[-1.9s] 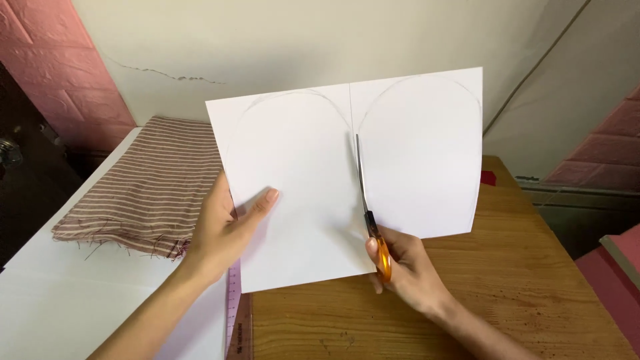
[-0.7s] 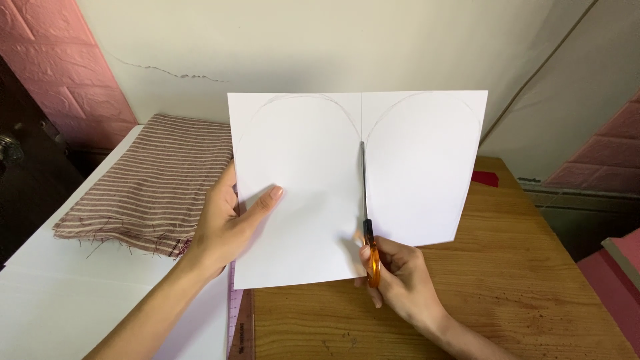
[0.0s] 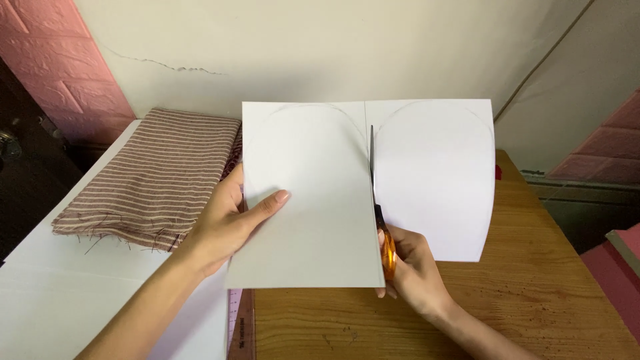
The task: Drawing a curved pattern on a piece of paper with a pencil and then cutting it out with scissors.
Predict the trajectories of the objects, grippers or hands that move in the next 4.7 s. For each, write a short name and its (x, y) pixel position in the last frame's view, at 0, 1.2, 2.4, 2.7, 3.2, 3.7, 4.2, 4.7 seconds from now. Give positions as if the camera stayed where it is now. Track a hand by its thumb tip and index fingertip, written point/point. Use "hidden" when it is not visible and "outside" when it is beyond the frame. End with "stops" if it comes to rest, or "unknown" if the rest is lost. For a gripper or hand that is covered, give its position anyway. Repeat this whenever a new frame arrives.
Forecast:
orange-handled scissors: (379, 216) (375, 209) (383, 202) (382, 202) (386, 195) (385, 194) (479, 161) (497, 191)
white paper sheet with pencil arch: (308, 194) (308, 196) (317, 206) (319, 207) (323, 211) (325, 212) (307, 220) (382, 273)
white paper sheet with pencil arch: (434, 180) (416, 169) (430, 184) (423, 187) (432, 197) (430, 199) (416, 264) (416, 264)
left hand: (285, 194)/(283, 160) (286, 196)/(278, 156) (297, 207)/(292, 170) (299, 207)/(292, 176) (304, 212)/(302, 178) (306, 211)/(302, 187) (290, 214)/(283, 202) (365, 258)/(322, 218)
right hand: (378, 242)/(371, 264) (370, 237)/(369, 260) (373, 225)/(372, 251) (370, 232)/(361, 242) (375, 226)/(374, 244) (374, 224)/(369, 243) (479, 165)/(445, 195) (512, 185)/(446, 214)

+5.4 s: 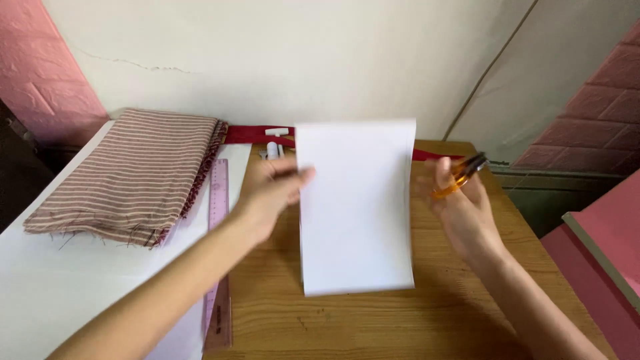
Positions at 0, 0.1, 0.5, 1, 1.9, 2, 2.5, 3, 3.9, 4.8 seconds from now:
orange-handled scissors: (465, 170) (476, 155) (426, 163) (431, 163) (425, 161) (426, 159) (421, 162) (427, 168) stops
white paper sheet with pencil arch: (356, 206) (355, 163) (339, 177) (347, 162) (345, 161) (345, 160) (340, 163) (343, 164) (342, 165) (338, 164)
white paper sheet with pencil arch: (356, 202) (360, 153) (347, 163) (352, 162) (349, 161) (348, 161) (343, 165) (346, 166) (345, 166) (340, 166)
left hand: (318, 170)/(313, 164) (311, 134)/(309, 134) (298, 157)/(295, 152) (306, 168)/(303, 164) (301, 181)/(306, 170) (297, 185)/(302, 173) (292, 185)/(301, 176) (299, 181)/(310, 173) (298, 183)/(305, 167) (291, 175)/(298, 162)
right hand: (446, 159)/(433, 165) (433, 148)/(437, 144) (380, 174)/(399, 158) (383, 170)/(402, 168) (384, 173)/(396, 165) (384, 174)/(396, 167) (380, 177)/(392, 169) (381, 182)/(393, 176) (381, 183)/(393, 177) (383, 174)/(387, 174)

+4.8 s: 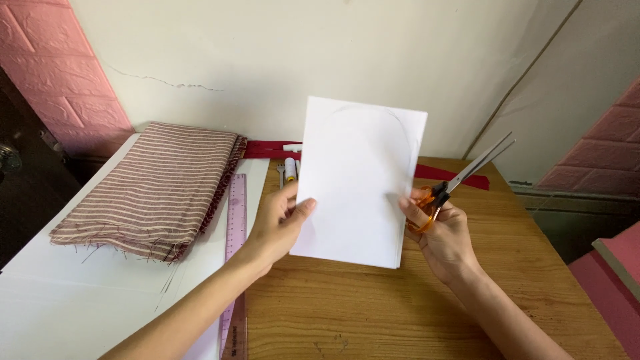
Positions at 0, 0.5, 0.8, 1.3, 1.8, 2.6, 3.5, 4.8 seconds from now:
orange-handled scissors: (445, 190) (436, 200) (434, 209) (436, 209) (434, 208) (431, 214) (393, 235) (393, 235)
white paper sheet with pencil arch: (357, 184) (311, 130) (322, 140) (327, 144) (327, 146) (325, 148) (311, 120) (314, 122)
left hand: (310, 194)/(317, 181) (272, 163)/(277, 147) (282, 168)/(289, 151) (282, 174)/(287, 162) (291, 175)/(287, 161) (285, 173)/(288, 151) (276, 159)/(281, 140) (281, 161)/(285, 137)
right hand: (403, 196)/(408, 195) (390, 210)/(386, 203) (380, 220)/(385, 221) (384, 218)/(386, 223) (384, 219)/(389, 233) (383, 219)/(385, 223) (407, 264)/(375, 266) (400, 259)/(378, 260)

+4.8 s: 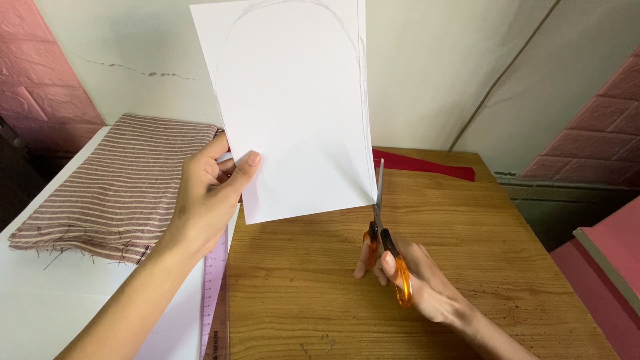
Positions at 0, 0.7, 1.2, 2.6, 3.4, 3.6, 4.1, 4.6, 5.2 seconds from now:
white paper sheet with pencil arch: (295, 112) (293, 108) (290, 119) (304, 138) (314, 150) (314, 147) (314, 149) (314, 150) (321, 159)
left hand: (260, 155)/(264, 128) (260, 154)/(262, 127) (258, 157)/(260, 130) (271, 171)/(273, 148) (279, 179)/(285, 170) (278, 178)/(279, 155) (279, 180)/(286, 167) (278, 180)/(286, 167) (284, 185)/(288, 176)
right hand: (387, 256)/(364, 256) (390, 252)/(371, 274) (377, 250)/(375, 279) (386, 244)/(377, 278) (383, 240)/(377, 273) (391, 242)/(381, 279) (381, 239)/(382, 280) (375, 240)/(384, 280) (378, 238)/(386, 271)

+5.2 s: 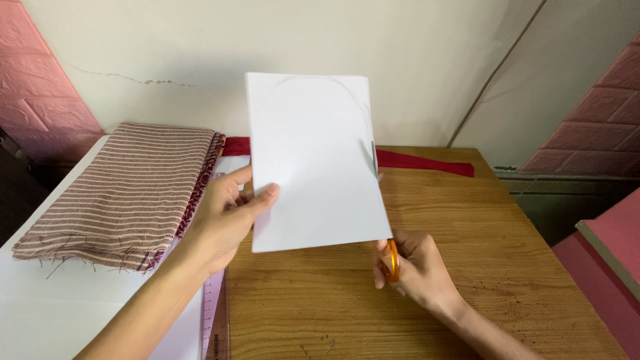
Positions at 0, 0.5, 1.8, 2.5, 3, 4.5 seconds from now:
orange-handled scissors: (387, 222) (389, 220) (395, 199) (394, 173) (392, 173) (399, 171)
white paper sheet with pencil arch: (315, 160) (316, 164) (333, 180) (338, 184) (338, 186) (345, 195)
left hand: (279, 187)/(283, 178) (283, 191)/(284, 193) (296, 205)/(300, 207) (301, 210)/(309, 200) (302, 212)/(307, 210) (310, 216)/(315, 198)
right hand: (375, 236)/(383, 269) (375, 237)/(384, 267) (386, 247)/(377, 247) (389, 243)/(388, 254) (386, 244)/(380, 253) (372, 220)/(377, 238)

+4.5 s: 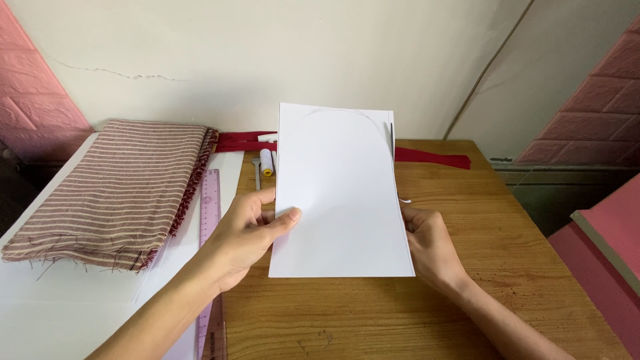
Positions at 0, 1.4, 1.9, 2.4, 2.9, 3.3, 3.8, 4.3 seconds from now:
orange-handled scissors: (394, 165) (401, 188) (399, 184) (401, 198) (398, 198) (410, 183) (429, 184) (433, 183)
white paper sheet with pencil arch: (339, 190) (344, 203) (345, 209) (345, 210) (343, 209) (325, 185) (343, 198) (343, 198)
left hand: (303, 212)/(309, 193) (306, 220)/(311, 203) (308, 227)/(311, 210) (304, 226)/(307, 215) (303, 226)/(306, 214) (290, 203)/(293, 183) (297, 209)/(304, 185) (299, 208)/(305, 183)
right hand: (367, 214)/(372, 233) (379, 210)/(383, 234) (374, 209)/(382, 234) (385, 211)/(393, 237) (385, 209)/(398, 236) (401, 179)/(384, 212) (390, 203)/(400, 211) (391, 202)/(403, 208)

